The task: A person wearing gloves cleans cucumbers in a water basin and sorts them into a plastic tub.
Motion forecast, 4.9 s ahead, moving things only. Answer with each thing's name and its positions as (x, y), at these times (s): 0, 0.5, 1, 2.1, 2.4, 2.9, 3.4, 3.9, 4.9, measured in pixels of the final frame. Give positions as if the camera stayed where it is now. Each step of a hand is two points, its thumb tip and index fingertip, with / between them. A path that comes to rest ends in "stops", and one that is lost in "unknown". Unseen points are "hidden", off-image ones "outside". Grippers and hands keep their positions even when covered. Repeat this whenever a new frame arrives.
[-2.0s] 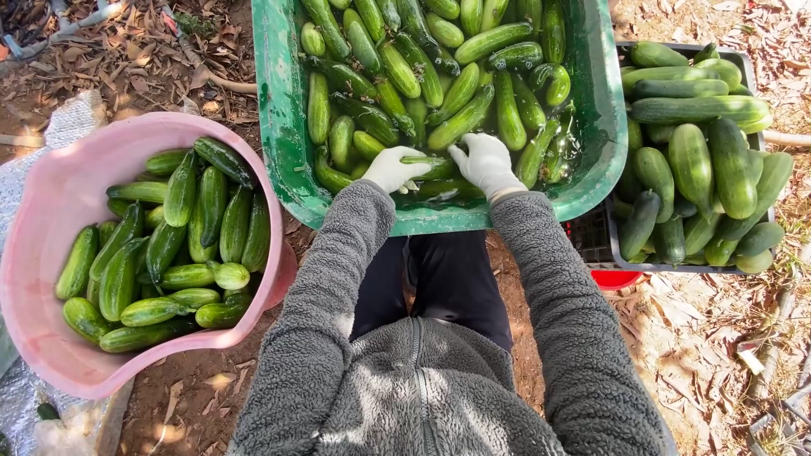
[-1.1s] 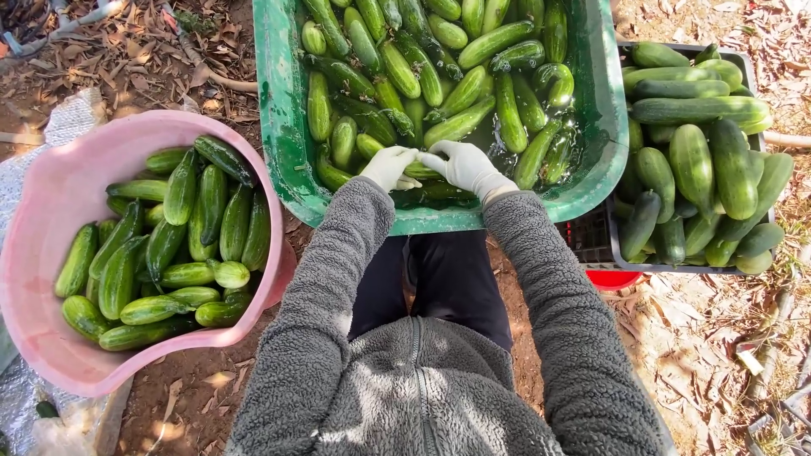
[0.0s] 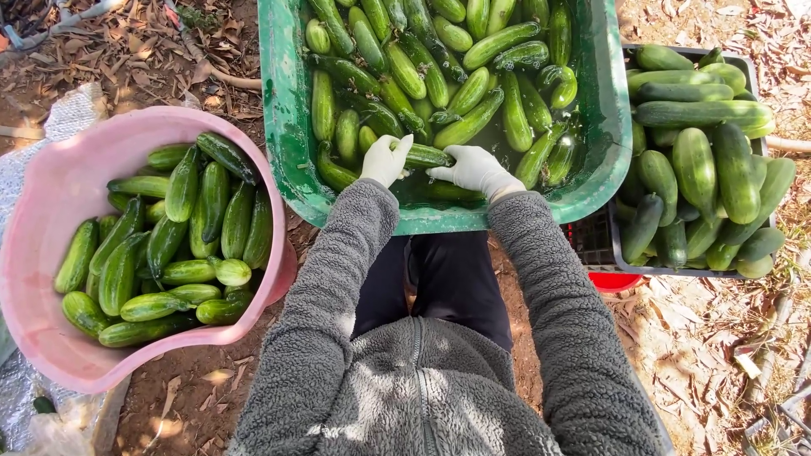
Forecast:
dark green straight cucumber: (422, 156) (428, 158) (429, 162) (228, 138) (91, 206) (135, 205) (114, 198) (87, 187) (87, 187)
medium green cucumber: hidden hidden hidden hidden hidden hidden (446, 159) (438, 153) (432, 178)
left hand: (414, 137)/(403, 145) (424, 174)/(416, 152) (423, 153)/(410, 153) (235, 157)/(196, 138) (95, 230)/(59, 230) (133, 227)/(111, 212) (186, 166)/(152, 137) (419, 164)/(429, 123) (410, 201)/(416, 169)
right hand: (427, 173)/(442, 158) (429, 171)/(442, 158) (442, 180)/(443, 151) (427, 197)/(437, 175) (431, 200)/(435, 176) (445, 196)/(450, 174) (442, 181)/(454, 152) (446, 154)/(446, 148) (448, 151)/(458, 162)

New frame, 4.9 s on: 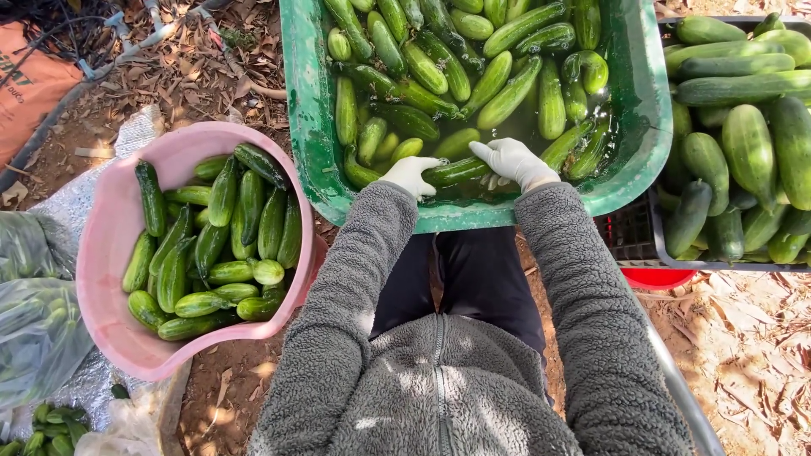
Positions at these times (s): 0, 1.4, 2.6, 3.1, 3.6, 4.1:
medium green cucumber: (456, 171) (446, 178) (261, 136) (161, 188) (208, 170) (195, 178)
left hand: (434, 196)/(440, 163) (432, 197)/(438, 168) (265, 163)/(234, 133) (163, 203)/(140, 184) (165, 161)/(163, 172) (212, 183)/(183, 168)
right hand: (470, 143)/(483, 154) (457, 176)/(475, 171) (465, 136)/(465, 143) (461, 139)/(463, 143) (461, 142)/(463, 147) (455, 143)/(458, 148)

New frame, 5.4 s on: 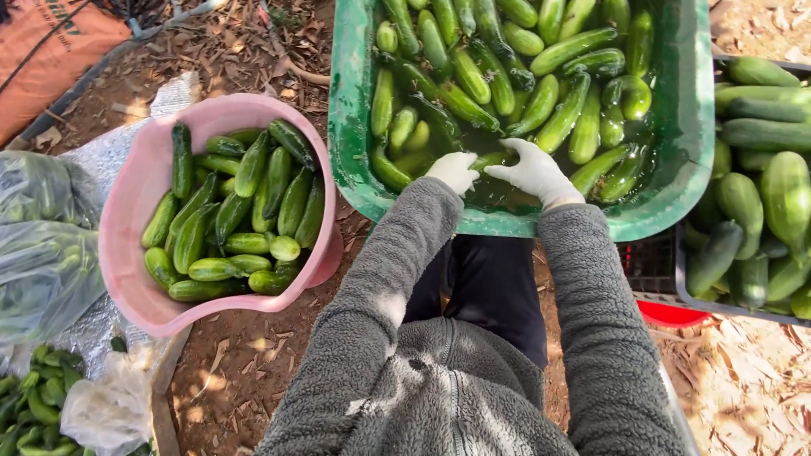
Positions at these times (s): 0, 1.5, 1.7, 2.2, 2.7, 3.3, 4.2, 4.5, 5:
short plump green cucumber: (489, 162) (495, 165) (496, 168) (494, 175) (498, 181) (290, 176) (256, 248) stops
small slightly bent light green cucumber: (413, 163) (413, 163) (413, 163) (413, 163) (413, 163) (413, 163) (413, 163) (444, 178) (476, 168)
left hand: (477, 180)/(477, 163) (482, 176)/(477, 166) (482, 164)/(481, 170) (483, 164)/(481, 170) (486, 191)/(487, 169) (288, 204)/(272, 171) (296, 256)/(272, 244) (357, 203)/(339, 185) (467, 187)/(462, 174)
right hand: (485, 171)/(503, 142) (486, 172)/(502, 157) (482, 175)/(502, 160) (485, 173)/(499, 162) (496, 153)/(507, 161) (504, 143)/(500, 155) (483, 148)/(496, 152) (441, 163)/(468, 165) (482, 177)/(481, 152)

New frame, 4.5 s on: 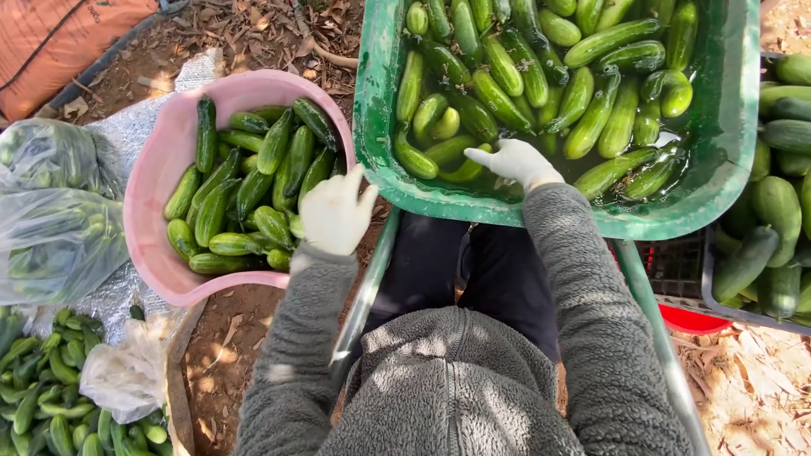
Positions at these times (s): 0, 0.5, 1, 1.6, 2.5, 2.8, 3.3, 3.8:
small slightly bent light green cucumber: (470, 167) (505, 158) (506, 171) (496, 163) (496, 154) (493, 153) (497, 167) (473, 145)
left hand: (378, 188)/(362, 169) (490, 178)/(486, 165) (486, 173)/(493, 163) (475, 165)/(478, 153) (479, 153)/(478, 145) (481, 172)/(482, 151) (491, 160)/(492, 162) (463, 145)/(470, 121)
right hand: (465, 153)/(492, 156) (506, 169)/(507, 143) (484, 167)/(493, 183) (489, 190)/(487, 153) (505, 154)/(497, 139) (500, 156)/(494, 131) (496, 150)/(499, 158) (506, 134)/(499, 144)

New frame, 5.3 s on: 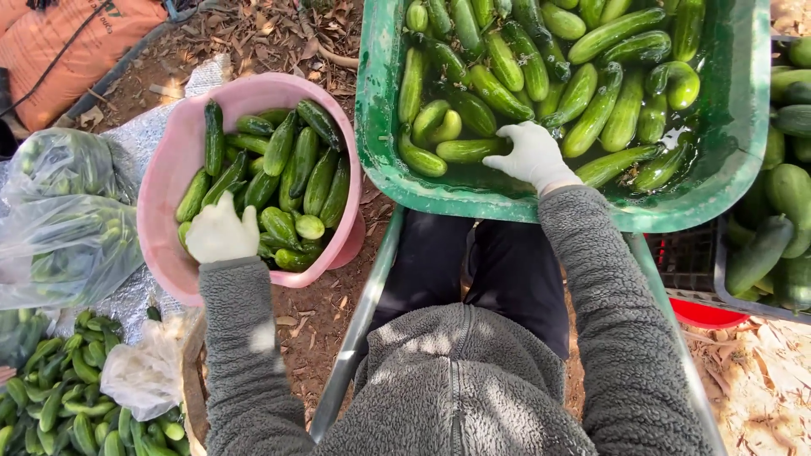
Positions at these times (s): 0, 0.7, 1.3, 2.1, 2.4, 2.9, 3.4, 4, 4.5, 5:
curved light green cucumber: (428, 120) hidden hidden (435, 114) (454, 129) (481, 124) (481, 136) (484, 139) stops
slender green cucumber: (473, 149) (466, 160) (486, 148) (454, 160) (441, 164) hidden hidden hidden hidden hidden
left hand: (252, 212)/(232, 201) (453, 119)/(456, 106) (445, 127)/(444, 129) (451, 145)/(447, 143) (462, 127)/(456, 123) (466, 110)/(471, 128) (475, 154)/(476, 129) (473, 149)/(465, 127) (495, 129)/(487, 133) (479, 160)/(486, 131)
right hand: (486, 160)/(500, 132) (479, 169)/(484, 153) (491, 167)/(502, 147) (484, 160)/(494, 129) (478, 157)/(486, 124) (479, 146)/(498, 121) (481, 150)/(489, 121) (490, 164)/(506, 149) (485, 158)/(507, 134) (501, 176)/(497, 126)

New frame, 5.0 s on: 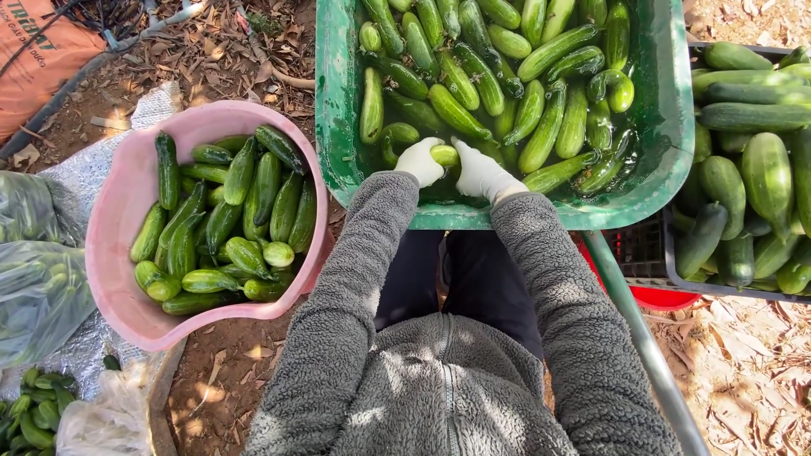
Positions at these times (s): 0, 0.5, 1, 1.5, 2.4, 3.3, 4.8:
curved light green cucumber: (445, 155) (447, 157) (445, 153) (444, 160) (331, 139) (200, 238) (190, 250)
small dark green cucumber: hidden hidden hidden hidden hidden (468, 145) (423, 158)
left hand: (440, 173)/(444, 144) (452, 139)/(445, 148) (440, 130)/(435, 138) (447, 175)/(438, 157) (341, 149)/(318, 123) (205, 251)/(179, 254) (412, 154)/(413, 151)
right hand: (462, 187)/(453, 140) (444, 170)/(456, 148) (448, 179)/(450, 137) (453, 149)/(452, 146) (467, 123)/(465, 114) (453, 135)/(457, 130) (431, 175)/(431, 145)

